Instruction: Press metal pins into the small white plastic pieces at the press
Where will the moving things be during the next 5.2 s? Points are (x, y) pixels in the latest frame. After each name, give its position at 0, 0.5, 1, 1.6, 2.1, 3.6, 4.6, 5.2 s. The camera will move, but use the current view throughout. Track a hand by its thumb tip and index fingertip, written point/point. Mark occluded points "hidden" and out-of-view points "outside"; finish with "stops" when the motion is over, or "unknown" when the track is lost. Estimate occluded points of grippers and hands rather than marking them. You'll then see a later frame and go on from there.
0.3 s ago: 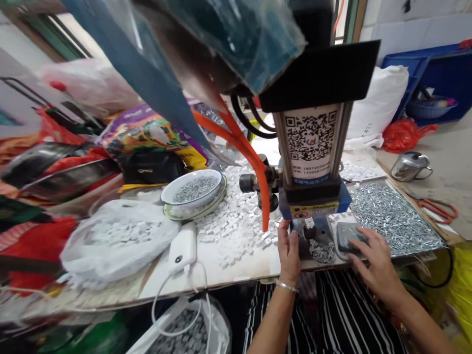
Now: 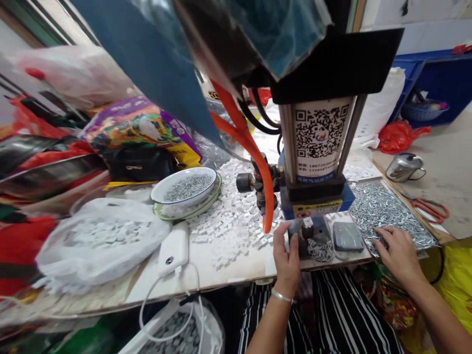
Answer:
small white plastic piece: hidden hidden hidden hidden hidden (309, 249) (321, 234) (311, 224)
small metal pin: hidden hidden (339, 246) (320, 243) (314, 246) (310, 246) hidden hidden
left hand: (292, 234)/(289, 223) (316, 250)/(323, 250) (316, 252)/(323, 253) (322, 249)/(321, 252) (321, 251)/(321, 254) (307, 254)/(300, 237) (305, 219)/(306, 215) (304, 221)/(305, 220)
right hand: (376, 238)/(374, 230) (380, 233)/(379, 237) (346, 245)/(341, 250) (325, 242)/(320, 242) (320, 251)/(313, 251) (316, 247)/(312, 251) (327, 237)/(323, 233) (315, 222)/(311, 221)

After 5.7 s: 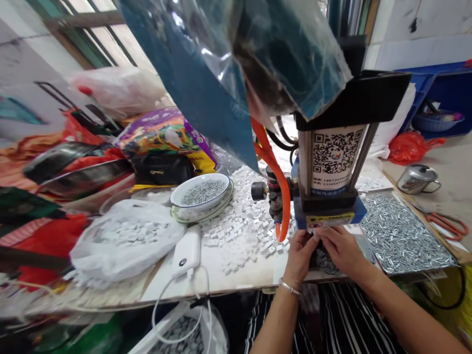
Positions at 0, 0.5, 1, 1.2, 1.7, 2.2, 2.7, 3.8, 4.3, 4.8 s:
small metal pin: hidden hidden hidden hidden hidden (379, 243) (329, 261) (325, 266) (323, 262) hidden
left hand: (318, 236)/(316, 231) (321, 235)/(323, 233) (321, 236)/(316, 232) (322, 231)/(320, 236) (312, 250)/(313, 250) (323, 264)/(330, 267) (326, 262)/(323, 267) (294, 254)/(294, 253) (326, 268)/(318, 263) (315, 247)/(315, 255)
right hand: (323, 236)/(312, 233) (360, 260)/(355, 254) (366, 259)/(359, 252) (386, 246)/(383, 238) (389, 243)/(388, 245) (383, 247)/(380, 248) (335, 264)/(331, 267) (332, 270)/(327, 271) (328, 262)/(323, 266) (328, 260)/(322, 255)

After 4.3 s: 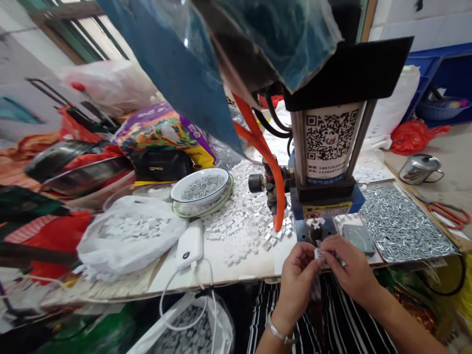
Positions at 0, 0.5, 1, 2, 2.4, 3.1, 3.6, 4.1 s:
small white plastic piece: (319, 254) (321, 246) (316, 224) hidden hidden hidden hidden hidden
left hand: (325, 258)/(317, 254) (313, 238)/(313, 246) (318, 227)/(316, 220) (320, 226)/(318, 224) (320, 227)/(315, 224) (314, 229)/(314, 228) (309, 227)/(315, 223) (326, 256)/(333, 259)
right hand: (327, 252)/(321, 257) (327, 251)/(320, 246) (323, 225)/(318, 224) (361, 251)/(355, 245) (363, 253)/(358, 246) (387, 237)/(387, 240) (393, 237)/(392, 239) (398, 233)/(398, 233)

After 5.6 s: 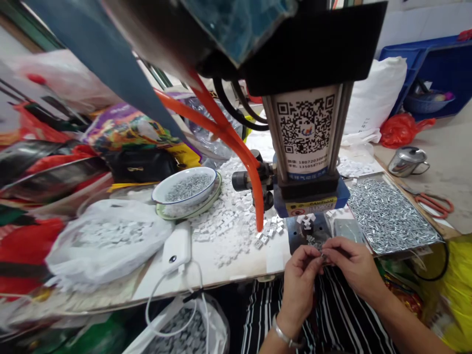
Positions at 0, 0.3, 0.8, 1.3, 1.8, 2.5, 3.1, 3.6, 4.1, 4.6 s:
small white plastic piece: hidden hidden hidden (305, 252) (306, 245) (307, 221) hidden hidden hidden hidden
small metal pin: (323, 254) (315, 249) (315, 256) (308, 248) hidden hidden hidden hidden hidden hidden
left hand: (323, 257)/(320, 258) (316, 253)/(312, 249) (277, 236)/(280, 233) (311, 255)/(305, 251) (310, 247)/(305, 249) (309, 222)/(308, 218) (309, 227)/(308, 218) (310, 224)/(309, 220) (304, 226)/(303, 221) (301, 229)/(301, 225)
right hand: (323, 250)/(322, 253) (318, 255)/(313, 258) (318, 254)/(318, 260) (312, 246)/(310, 255) (318, 250)/(303, 245) (312, 220)/(307, 219) (312, 225)/(300, 225) (350, 242)/(343, 237) (362, 245)/(355, 239) (375, 234)/(372, 227)

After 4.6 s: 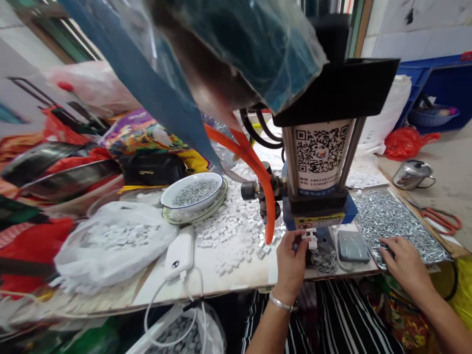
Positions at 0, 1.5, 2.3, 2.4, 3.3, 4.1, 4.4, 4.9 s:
small metal pin: hidden hidden (342, 256) (333, 257) (324, 265) (318, 263) hidden hidden
left hand: (306, 239)/(306, 235) (323, 268)/(332, 270) (330, 264)/(330, 268) (331, 264)/(330, 268) (323, 266)/(326, 271) (309, 260)/(307, 256) (321, 270)/(318, 263) (322, 261)/(321, 261)
right hand: (381, 247)/(379, 241) (388, 242)/(388, 248) (343, 257)/(342, 260) (334, 256)/(332, 260) (327, 267)/(326, 273) (321, 263)/(320, 272) (323, 260)/(322, 267) (326, 267)/(315, 263)

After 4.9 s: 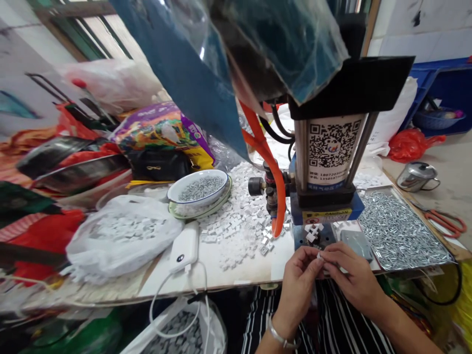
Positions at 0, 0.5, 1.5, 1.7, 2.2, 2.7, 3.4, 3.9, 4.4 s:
white plastic piece assembly: (313, 233) (310, 230) (313, 229) (315, 228) (313, 231) (318, 246) (316, 233) stops
small white plastic piece: (320, 256) (315, 228) hidden hidden hidden hidden hidden hidden hidden
small metal pin: hidden hidden hidden hidden hidden hidden hidden (386, 237) (331, 259)
left hand: (325, 257)/(323, 258) (315, 234)/(314, 230) (319, 233)/(317, 227) (318, 233)/(316, 229) (316, 238)/(308, 229) (316, 243)/(311, 245) (309, 228)/(314, 239) (324, 266)/(332, 268) (323, 259)/(325, 266)
right hand: (328, 264)/(318, 259) (322, 229)/(316, 228) (329, 238)/(318, 229) (353, 250)/(346, 245) (366, 257)/(359, 251) (381, 248)/(378, 239) (386, 242)/(386, 247) (388, 241)/(384, 233) (334, 259)/(330, 260)

